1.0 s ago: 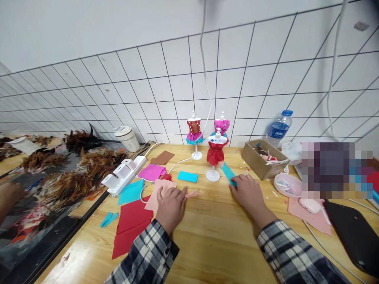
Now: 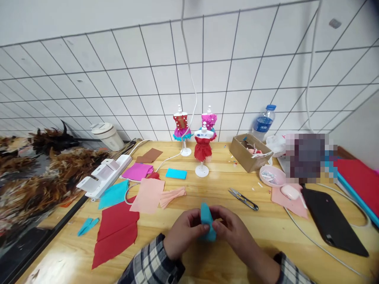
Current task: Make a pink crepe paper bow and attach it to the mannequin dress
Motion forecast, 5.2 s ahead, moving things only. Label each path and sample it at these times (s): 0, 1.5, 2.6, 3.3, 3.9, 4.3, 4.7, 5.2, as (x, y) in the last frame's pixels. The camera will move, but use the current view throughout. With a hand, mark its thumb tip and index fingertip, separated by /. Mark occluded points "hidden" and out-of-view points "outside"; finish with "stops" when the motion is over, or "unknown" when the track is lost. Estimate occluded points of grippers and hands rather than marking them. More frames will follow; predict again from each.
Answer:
turquoise crepe paper strip: (207, 222) (202, 215) (195, 210) (205, 212) (201, 211) (189, 207) (190, 206) (193, 210)
black thread snips: (244, 200) (244, 200) (218, 218) (225, 218) (224, 221) (214, 217) (206, 226) (207, 226)
left hand: (212, 228)/(212, 224) (210, 223)/(208, 206) (205, 217)/(194, 194) (199, 212)/(213, 224) (207, 217)/(207, 212) (199, 212)/(195, 199) (199, 213)/(192, 197) (203, 219)/(197, 200)
right hand: (211, 224)/(209, 211) (209, 220)/(212, 208) (209, 219)/(209, 220) (211, 219)/(211, 230) (210, 220)/(210, 229) (214, 221)/(208, 226) (206, 232)/(205, 241) (208, 234)/(208, 244)

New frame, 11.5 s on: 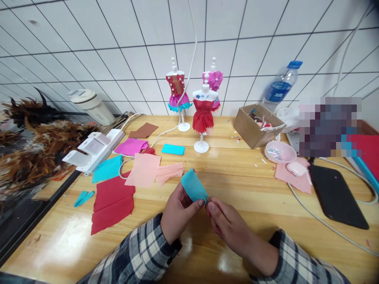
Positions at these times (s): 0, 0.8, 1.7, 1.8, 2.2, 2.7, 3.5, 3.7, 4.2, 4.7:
left hand: (206, 200)/(197, 178) (200, 194)/(194, 183) (201, 195)/(194, 184) (200, 194)/(194, 184) (200, 194)/(193, 185) (200, 193)/(194, 184) (203, 196)/(196, 183) (202, 196)/(196, 183) (203, 197)/(196, 185) (206, 201)/(199, 189)
right hand: (209, 204)/(211, 220) (207, 208)/(209, 219) (207, 207)/(210, 221) (207, 207)/(210, 221) (208, 206)/(210, 222) (207, 207)/(210, 225) (205, 205)/(201, 216) (205, 206)/(202, 217) stops

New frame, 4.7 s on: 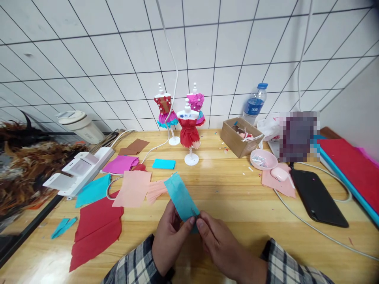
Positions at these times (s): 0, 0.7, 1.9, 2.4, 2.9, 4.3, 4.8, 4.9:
turquoise crepe paper strip: (182, 200) (182, 198) (184, 205) (184, 205) (185, 205) (189, 206) (193, 213) (192, 216)
left hand: (196, 216)/(190, 204) (187, 210)/(182, 189) (193, 213)/(182, 189) (186, 208)/(182, 190) (190, 210)/(181, 190) (193, 213)/(181, 193) (183, 209)/(189, 201) (178, 203)/(190, 204)

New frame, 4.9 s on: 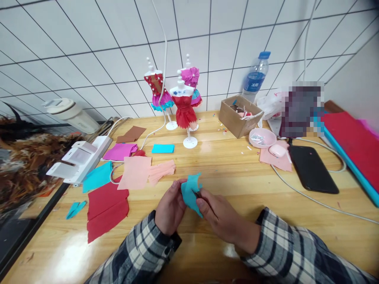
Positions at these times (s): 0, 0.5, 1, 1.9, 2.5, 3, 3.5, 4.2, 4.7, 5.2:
turquoise crepe paper strip: (191, 192) (188, 186) (186, 187) (183, 190) (183, 189) (184, 189) (183, 188) (188, 186) (187, 192) (186, 192)
left hand: (177, 182)/(189, 183) (183, 184)/(183, 174) (189, 187)/(190, 184) (191, 191)/(186, 178) (189, 194)/(185, 176) (190, 195)/(185, 175) (187, 190)/(184, 174) (192, 193)/(183, 173) (190, 188)/(183, 173) (191, 190)/(181, 171)

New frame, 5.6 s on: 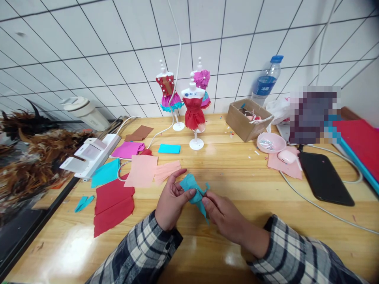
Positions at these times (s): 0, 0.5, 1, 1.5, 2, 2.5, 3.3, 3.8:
turquoise crepe paper strip: (193, 190) (192, 188) (192, 189) (192, 189) (195, 190) (195, 190) (191, 194) (198, 196)
black thread snips: (203, 195) (202, 194) (202, 194) (201, 196) (204, 197) (204, 195) (216, 188) (212, 196)
left hand: (197, 191)/(186, 171) (196, 188)/(184, 170) (195, 187)/(185, 170) (194, 187)/(184, 171) (197, 189)/(187, 173) (198, 189)/(186, 174) (195, 189)/(192, 172) (201, 193)/(197, 175)
right hand: (203, 199)/(206, 212) (202, 200)/(204, 212) (202, 198)/(204, 212) (201, 199)/(201, 212) (201, 199)/(195, 205) (201, 198)/(197, 206) (222, 187)/(220, 201) (213, 189)/(220, 205)

